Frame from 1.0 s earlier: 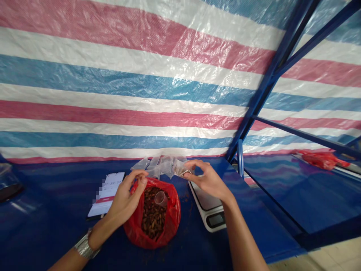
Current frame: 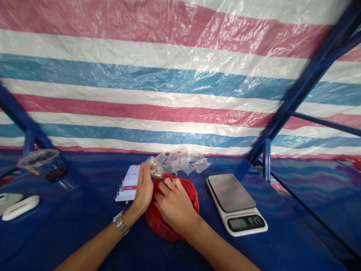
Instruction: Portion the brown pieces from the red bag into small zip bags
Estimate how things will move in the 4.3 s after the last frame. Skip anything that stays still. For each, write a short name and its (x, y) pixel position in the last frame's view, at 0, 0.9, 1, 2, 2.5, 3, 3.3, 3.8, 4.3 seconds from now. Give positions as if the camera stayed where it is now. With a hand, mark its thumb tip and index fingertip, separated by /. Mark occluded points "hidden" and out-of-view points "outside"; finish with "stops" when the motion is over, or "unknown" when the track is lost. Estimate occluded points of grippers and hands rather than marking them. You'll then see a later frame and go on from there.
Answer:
small clear plastic scoop cup: hidden (177, 194) (173, 193) (181, 170) (181, 169) (177, 176) (175, 180) (172, 186) (172, 186)
small clear zip bag: (155, 169) (159, 168) (158, 168) (167, 173) (169, 174) (174, 179) (224, 175) (232, 187) (232, 187)
left hand: (147, 164)/(152, 165) (160, 170)/(162, 163) (158, 170)/(160, 162) (167, 177)/(169, 166) (170, 178)/(172, 168) (166, 180)/(173, 164) (186, 243)/(193, 203) (191, 218)/(204, 207) (182, 205)/(194, 203)
right hand: (153, 200)/(157, 200) (177, 198)/(175, 190) (175, 198)/(173, 191) (182, 176)/(182, 166) (182, 175)/(178, 163) (174, 182)/(172, 173) (221, 173)/(222, 178) (235, 166)/(234, 163) (233, 166)/(231, 166)

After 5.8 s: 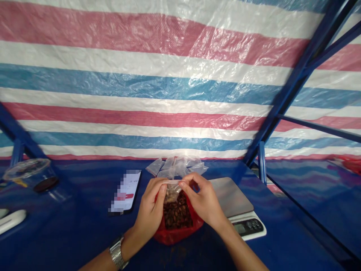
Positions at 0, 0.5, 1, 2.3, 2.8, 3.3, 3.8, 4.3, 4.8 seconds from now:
small clear plastic scoop cup: (169, 193) (169, 193) (169, 193) (169, 193) (169, 193) (176, 194) (184, 195) (181, 199) (183, 177)
small clear zip bag: (173, 191) (173, 192) (174, 192) (218, 170) stops
small clear zip bag: hidden hidden hidden (195, 173) (172, 178) (166, 191) (171, 205) (168, 194) (167, 185)
left hand: (164, 186)/(173, 185) (169, 186)/(173, 187) (169, 187)/(174, 188) (162, 190)/(169, 182) (176, 195)/(170, 171) (167, 199)/(167, 197) (169, 206)/(171, 208) (174, 203)/(173, 195) (172, 189)/(172, 180)
right hand: (180, 183)/(182, 189) (178, 183)/(176, 187) (177, 185)/(177, 189) (199, 173)/(195, 170) (176, 181)/(178, 184) (174, 197)/(168, 195) (188, 196)/(177, 200) (177, 199)/(170, 199) (186, 180)/(182, 173)

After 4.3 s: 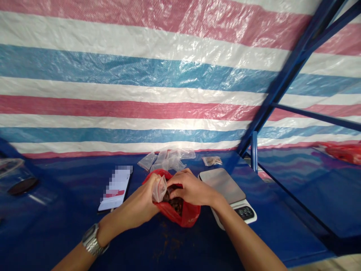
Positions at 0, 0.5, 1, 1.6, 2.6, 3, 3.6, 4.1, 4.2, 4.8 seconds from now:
small clear plastic scoop cup: (174, 193) (175, 170) (167, 177) (169, 172) (169, 191) (168, 198) (170, 203) (171, 174) (167, 175) (170, 185)
small clear zip bag: (160, 189) (159, 179) (159, 183) (159, 181) (141, 173) (138, 173) (139, 167) (156, 177) (159, 179) (140, 175)
left hand: (166, 197)/(165, 190) (164, 183)/(165, 174) (165, 186)/(166, 176) (163, 183)/(164, 168) (147, 166)/(146, 167) (144, 164)/(141, 167) (146, 165)/(143, 170) (156, 183)/(160, 168) (161, 186)/(163, 168) (151, 178)/(147, 175)
right hand: (170, 193)/(162, 194) (179, 174)/(174, 166) (171, 179)/(161, 174) (170, 176)/(167, 166) (177, 191)/(160, 193) (178, 199)/(162, 206) (178, 204)/(161, 210) (174, 179)/(168, 171) (170, 179)/(161, 169) (174, 186)/(161, 183)

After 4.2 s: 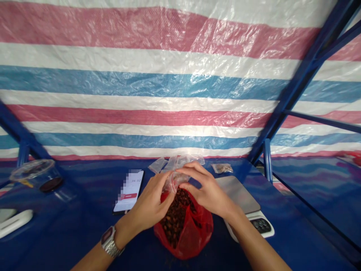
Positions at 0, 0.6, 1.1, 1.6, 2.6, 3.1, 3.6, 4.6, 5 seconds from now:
red plastic bag of brown pieces: (183, 222) (183, 222) (181, 218) (179, 219) (174, 218) stops
small clear plastic scoop cup: (180, 179) (182, 189) (176, 199) (174, 202) (178, 181) (176, 180) (179, 190) (173, 179) (184, 195)
small clear zip bag: (171, 183) (153, 178) (156, 183) (154, 181) (168, 188) (167, 189) (161, 189) (167, 185) (158, 185)
left hand: (173, 189)/(175, 172) (164, 182)/(159, 179) (162, 193)/(164, 180) (163, 188)/(161, 175) (176, 190)/(176, 180) (178, 192)/(175, 184) (170, 188)/(162, 195) (175, 189)/(173, 181) (168, 181)/(166, 187)
right hand: (183, 183)/(174, 173) (186, 190)/(174, 187) (185, 199)/(169, 201) (184, 200)/(168, 202) (182, 186)/(171, 175) (183, 184)/(170, 174) (187, 193)/(174, 190) (183, 184)/(167, 180) (189, 194)/(178, 194)

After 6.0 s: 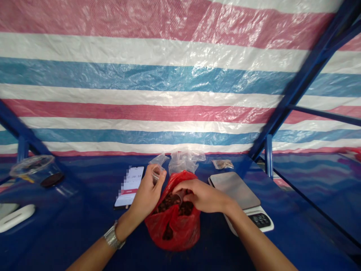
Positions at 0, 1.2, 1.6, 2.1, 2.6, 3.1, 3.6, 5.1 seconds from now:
small clear zip bag: (156, 175) (166, 182) (215, 164) (229, 184) (229, 184) (229, 184) (228, 184) (235, 184)
left hand: (164, 171)/(162, 170) (162, 176)/(169, 169) (168, 186)/(166, 165) (163, 177)/(165, 166) (162, 176)/(166, 168) (163, 175)/(166, 167) (164, 175)/(167, 168) (205, 176)/(210, 178)
right hand: (187, 200)/(172, 201) (168, 203)/(167, 175) (213, 169)/(210, 162) (257, 163)/(251, 162) (204, 164)/(199, 163) (211, 168)/(208, 169) (223, 172)/(216, 177) (230, 184)/(225, 172)

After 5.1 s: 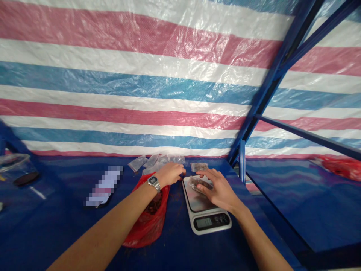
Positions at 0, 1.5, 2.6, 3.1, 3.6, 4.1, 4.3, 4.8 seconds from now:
red plastic bag of brown pieces: (148, 215) (147, 207) (148, 200) (149, 204) stops
small clear zip bag: (199, 185) (189, 184) hidden (203, 190) (203, 190) (202, 185) (194, 174) (156, 188)
left hand: (180, 178)/(184, 180) (128, 221)/(129, 208) (138, 207)/(138, 210) (124, 213)/(139, 194) (133, 195)/(139, 187) (145, 150)/(149, 155) (138, 162)/(141, 167) (147, 186)/(152, 183)
right hand: (198, 185)/(196, 174) (184, 182)/(180, 175) (179, 194)/(166, 199) (181, 195)/(174, 193) (202, 171)/(197, 165) (200, 190)/(197, 179) (195, 181)/(191, 170) (163, 188)/(149, 186)

